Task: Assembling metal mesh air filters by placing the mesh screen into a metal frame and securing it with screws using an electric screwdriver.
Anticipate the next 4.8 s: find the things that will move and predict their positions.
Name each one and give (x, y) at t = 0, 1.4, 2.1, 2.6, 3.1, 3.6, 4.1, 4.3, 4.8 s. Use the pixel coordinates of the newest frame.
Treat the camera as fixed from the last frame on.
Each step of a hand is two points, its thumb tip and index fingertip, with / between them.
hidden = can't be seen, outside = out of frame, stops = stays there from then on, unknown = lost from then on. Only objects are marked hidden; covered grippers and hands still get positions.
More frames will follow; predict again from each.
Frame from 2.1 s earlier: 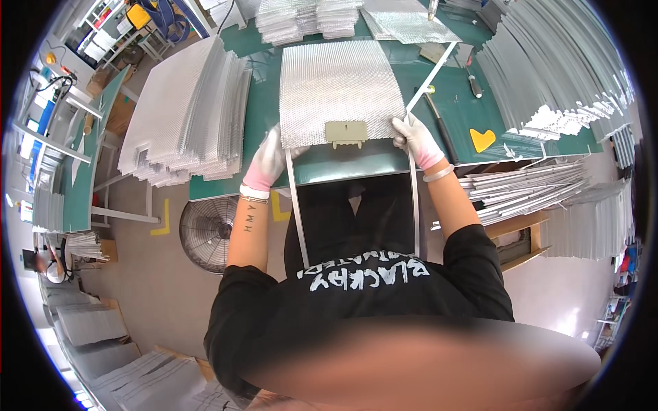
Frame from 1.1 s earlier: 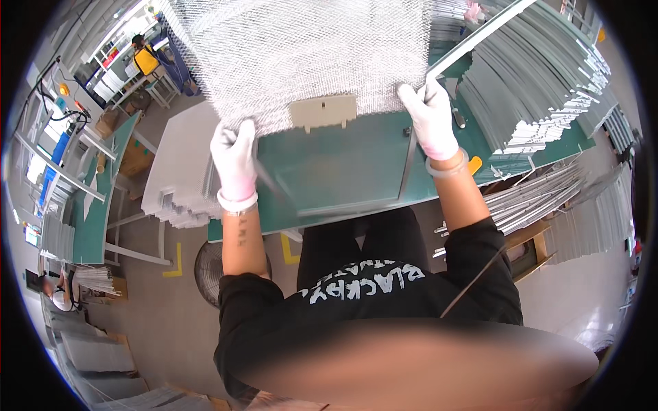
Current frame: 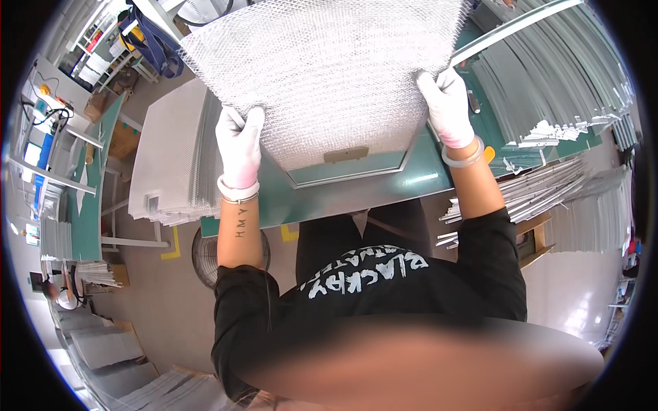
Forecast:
silver mesh filter panel: (334, 87) (359, 214) (348, 194) (336, 133) (334, 129) (337, 126) (338, 127) (334, 131) (322, 142)
aluminum frame strip: (411, 147) (416, 162) (408, 158) (414, 140) (410, 138) (408, 136) (416, 138) (415, 136) (409, 146)
left hand: (254, 114)/(244, 125) (309, 221)/(325, 199) (307, 188)/(303, 181) (318, 180)/(288, 163) (277, 156)/(269, 138) (249, 126)/(245, 123) (249, 126)/(244, 117) (252, 127)/(247, 116) (261, 123)/(247, 113)
right hand: (414, 73)/(417, 76) (476, 205)/(450, 193) (456, 139)/(443, 142) (431, 75)/(425, 81) (428, 70)/(422, 73) (424, 73)/(463, 43) (422, 86)/(485, 38) (422, 99)/(404, 75) (364, 108)/(313, 83)

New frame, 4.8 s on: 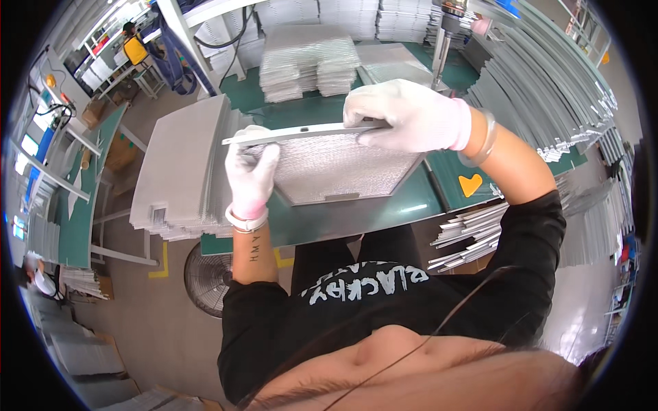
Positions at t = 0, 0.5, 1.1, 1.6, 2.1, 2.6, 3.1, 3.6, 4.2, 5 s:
silver mesh filter panel: (334, 166) (323, 163) (321, 160) (332, 162) (304, 148) (334, 150) (331, 154) (330, 149) (329, 146) (322, 158)
aluminum frame strip: (409, 172) (399, 171) (396, 170) (403, 172) (310, 129) (338, 120) (335, 127) (333, 120) (297, 99) (350, 151)
black-handled mallet: (433, 183) (433, 183) (433, 183) (433, 183) (442, 174) (477, 158) (442, 177) stops
electric screwdriver with screw feeder: (450, 21) (450, 21) (450, 21) (450, 21) (450, 21) (450, 21) (450, 21) (448, 42) (438, 71) (384, 87)
left hand: (278, 146)/(266, 136) (278, 135)/(242, 124) (260, 134)/(238, 117) (268, 139)/(250, 123) (421, 161)/(432, 154) (420, 145)/(422, 106) (427, 158)/(423, 123) (428, 147)/(413, 148) (425, 148)/(424, 141) (423, 159)/(417, 146)
right hand: (373, 138)/(332, 114) (363, 127)/(319, 115) (360, 126)/(315, 113) (362, 122)/(334, 97) (446, 192)/(449, 176) (497, 200)/(494, 169) (458, 203)/(451, 182) outside (445, 12)/(427, 30) (449, 47)/(419, 27)

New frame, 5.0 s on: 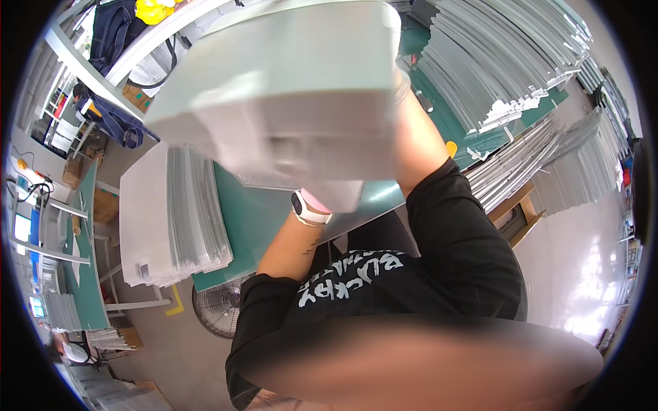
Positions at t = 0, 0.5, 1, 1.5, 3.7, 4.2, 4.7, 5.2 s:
silver mesh filter panel: (265, 182) (296, 213) (330, 232) (371, 240) hidden hidden hidden hidden
aluminum frame strip: (298, 160) (332, 173) (381, 214) (382, 221) (591, 77) hidden hidden hidden
electric screwdriver with screw feeder: (298, 92) (375, 41) (362, 76) (358, 120) (351, 35) stops
fine notched mesh sheet: hidden hidden hidden (151, 228) (144, 214) (100, 205) (282, 178) (299, 182)
left hand: (374, 151)/(364, 139) (320, 290)/(315, 281) (301, 207)/(292, 198) (356, 234)/(350, 217) (171, 268)/(149, 261) (77, 272)/(79, 260) (340, 245)/(312, 235) (298, 222)/(275, 199)
right hand: (344, 24)/(300, 15) outside outside/(349, 17) (364, 70)/(346, 103) unknown

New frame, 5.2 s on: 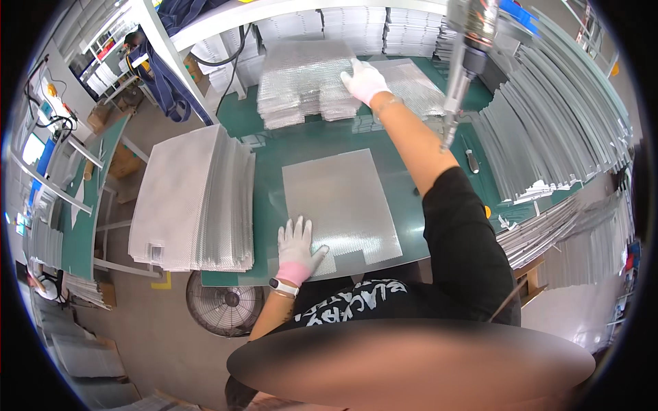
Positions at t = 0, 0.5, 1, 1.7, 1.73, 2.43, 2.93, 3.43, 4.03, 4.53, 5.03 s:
coarse notched mesh sheet: (306, 62) (303, 53) (312, 76) (338, 207) (338, 207) (337, 203) (344, 195) stops
thin silver mesh sheet: hidden hidden hidden hidden hidden hidden hidden (177, 183) (321, 175) (341, 192) (341, 190)
left hand: (325, 247)/(308, 219) (327, 249)/(310, 222) (309, 233)/(296, 208) (312, 245)/(288, 227) (312, 245)/(288, 227) (314, 249)/(289, 234) (314, 244)/(297, 214) (335, 225)/(332, 203) (305, 230)/(285, 207) (325, 225)/(300, 198) (323, 227)/(301, 200)
right hand: (346, 74)/(355, 63) (335, 36)/(345, 16) (385, 85)/(381, 65) (391, 235)/(390, 215) (390, 235)/(389, 216) (386, 238)/(386, 219) (412, 128)/(422, 116) (454, 108)/(459, 95) (409, 218)/(419, 178) (390, 213)/(394, 185) (386, 217)/(389, 197)

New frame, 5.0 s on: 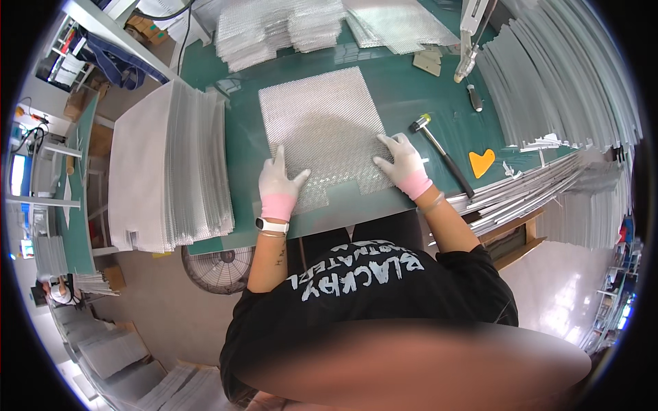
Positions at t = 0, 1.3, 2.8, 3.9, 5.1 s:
coarse notched mesh sheet: (324, 132) (335, 166) (325, 166) (355, 178) (383, 170)
thin silver mesh sheet: (324, 132) (335, 169) (325, 166) (355, 178) (383, 170)
gray plastic latch: hidden (360, 235) (349, 227) (388, 238) (376, 224)
left hand: (307, 173)/(280, 145) (331, 234)/(341, 231) (339, 251)/(344, 238) (388, 225)/(395, 198) (379, 210)/(387, 180)
right hand: (378, 159)/(380, 136) (366, 234)/(355, 231) (365, 227)/(356, 223) (399, 217)/(394, 215) (425, 219)/(425, 214)

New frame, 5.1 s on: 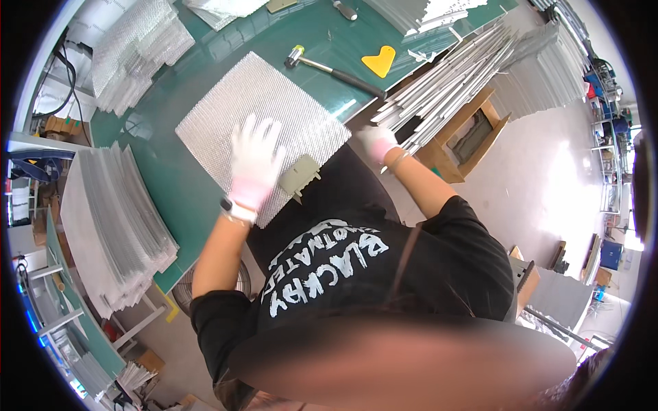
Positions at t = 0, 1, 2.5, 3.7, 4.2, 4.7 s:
coarse notched mesh sheet: (262, 118) (198, 139) (198, 139) (193, 105) (189, 121) (166, 160)
thin silver mesh sheet: (262, 118) (198, 139) (198, 139) (193, 105) (189, 121) (166, 160)
gray plastic latch: (299, 176) (236, 152) (236, 152) (214, 138) (223, 151) (219, 167)
aluminum frame strip: (411, 111) (313, 215) (323, 187) (309, 150) (322, 148) (328, 157)
left hand: (294, 160)/(284, 128) (155, 283)/(185, 259) (292, 186)/(306, 176) (261, 100)/(266, 96) (257, 143)/(275, 126) (187, 198)/(177, 175)
right hand: (363, 149)/(361, 145) (461, 95)/(440, 93) (289, 154)/(278, 131) (298, 142)/(292, 115) (255, 105)/(262, 103) (279, 100)/(278, 100)

